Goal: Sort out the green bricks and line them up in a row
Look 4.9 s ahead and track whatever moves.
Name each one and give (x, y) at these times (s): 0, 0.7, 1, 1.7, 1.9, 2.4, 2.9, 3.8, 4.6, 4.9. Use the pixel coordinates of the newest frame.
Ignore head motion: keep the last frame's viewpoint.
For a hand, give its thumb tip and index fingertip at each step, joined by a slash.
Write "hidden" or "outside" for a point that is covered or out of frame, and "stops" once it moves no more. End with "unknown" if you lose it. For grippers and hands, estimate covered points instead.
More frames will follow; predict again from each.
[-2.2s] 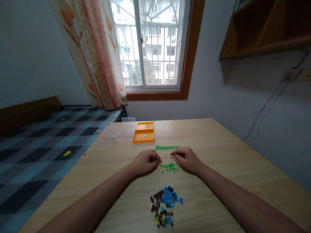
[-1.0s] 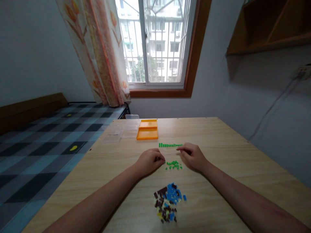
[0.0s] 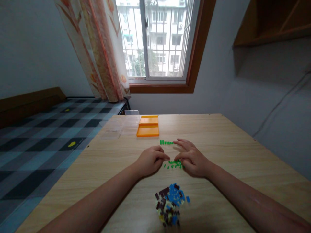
narrow green brick: hidden (165, 167) (166, 159) (167, 156) stops
left hand: (163, 159)/(170, 160) (159, 163)/(168, 168) (159, 157)/(168, 160) (163, 161)/(173, 163) (161, 161)/(171, 165) (162, 159)/(169, 164) (159, 160)/(167, 166) (162, 162)/(172, 169) (161, 158)/(171, 161) (159, 157)/(171, 160)
right hand: (184, 161)/(175, 162) (181, 157)/(174, 159) (179, 157)/(172, 156) (183, 154)/(177, 161) (185, 151)/(178, 158) (186, 150)/(181, 159) (187, 152)/(183, 161) (186, 152)/(181, 161) (185, 155)/(184, 166) (186, 153)/(184, 163)

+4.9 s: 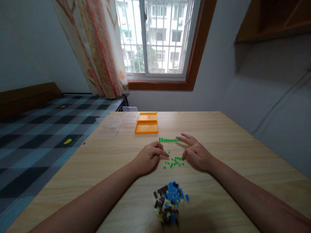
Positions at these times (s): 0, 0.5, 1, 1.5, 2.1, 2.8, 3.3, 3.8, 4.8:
small green brick: hidden hidden hidden hidden hidden hidden hidden (169, 162) (189, 140)
left hand: (158, 155)/(170, 158) (156, 151)/(165, 153) (157, 156)/(165, 161) (168, 164)/(176, 160) (167, 157)/(172, 157) (164, 155)/(167, 160) (167, 167)/(175, 166) (157, 150)/(166, 148) (156, 149)/(164, 147)
right hand: (185, 150)/(182, 161) (183, 148)/(175, 152) (186, 147)/(182, 157) (184, 150)/(177, 158) (185, 149)/(178, 156) (187, 147)/(183, 157) (184, 154)/(184, 159) (175, 164)/(169, 165) (190, 141)/(188, 140)

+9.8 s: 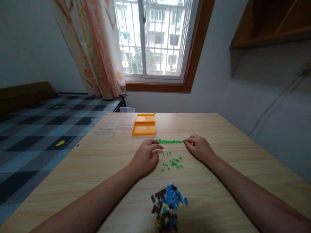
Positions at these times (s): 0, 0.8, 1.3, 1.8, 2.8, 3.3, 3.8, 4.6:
left hand: (155, 152)/(163, 150) (156, 153)/(163, 155) (158, 155)/(165, 159) (159, 157)/(169, 156) (157, 155)/(163, 158) (157, 155)/(163, 158) (157, 155)/(164, 158) (159, 167)/(156, 163)
right hand: (186, 141)/(184, 144) (179, 152)/(173, 151) (186, 150)/(183, 154) (186, 155)/(182, 159) (187, 155)/(182, 159) (185, 155)/(180, 158) (184, 154)/(178, 157) (188, 165)/(174, 165)

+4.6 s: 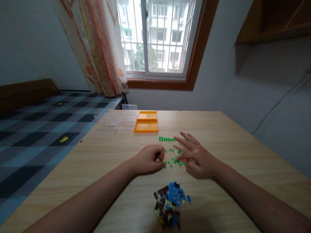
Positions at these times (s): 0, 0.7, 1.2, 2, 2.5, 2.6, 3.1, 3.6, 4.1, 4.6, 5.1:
left hand: (161, 164)/(158, 160) (161, 159)/(158, 158) (166, 153)/(163, 160) (165, 151)/(169, 155) (162, 157)/(170, 158) (161, 157)/(169, 158) (160, 156)/(169, 157) (161, 156)/(169, 158) (161, 156)/(169, 158) (161, 156)/(169, 158) (169, 169)/(173, 167)
right hand: (191, 162)/(177, 162) (190, 159)/(177, 160) (192, 153)/(182, 153) (187, 155)/(176, 156) (189, 158)/(177, 159) (188, 160)/(176, 162) (192, 166)/(183, 173) (196, 153)/(183, 153) (194, 160)/(184, 165) (197, 154)/(187, 157) (191, 155)/(181, 155)

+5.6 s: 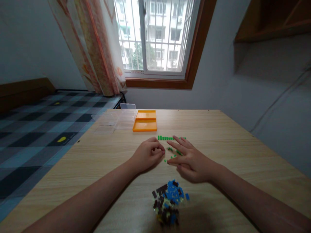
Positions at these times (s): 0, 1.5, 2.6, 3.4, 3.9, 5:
tiny green brick: hidden hidden (173, 153) (175, 150) (185, 157) (184, 159)
left hand: (163, 152)/(165, 153) (165, 155)/(166, 156) (166, 154)/(168, 155) (170, 148)/(172, 151) (160, 148)/(163, 149) (158, 147)/(161, 142)
right hand: (181, 166)/(168, 165) (185, 157)/(180, 159) (177, 155)/(172, 155) (178, 152)/(175, 152) (185, 157)/(186, 162) (191, 141)/(189, 142)

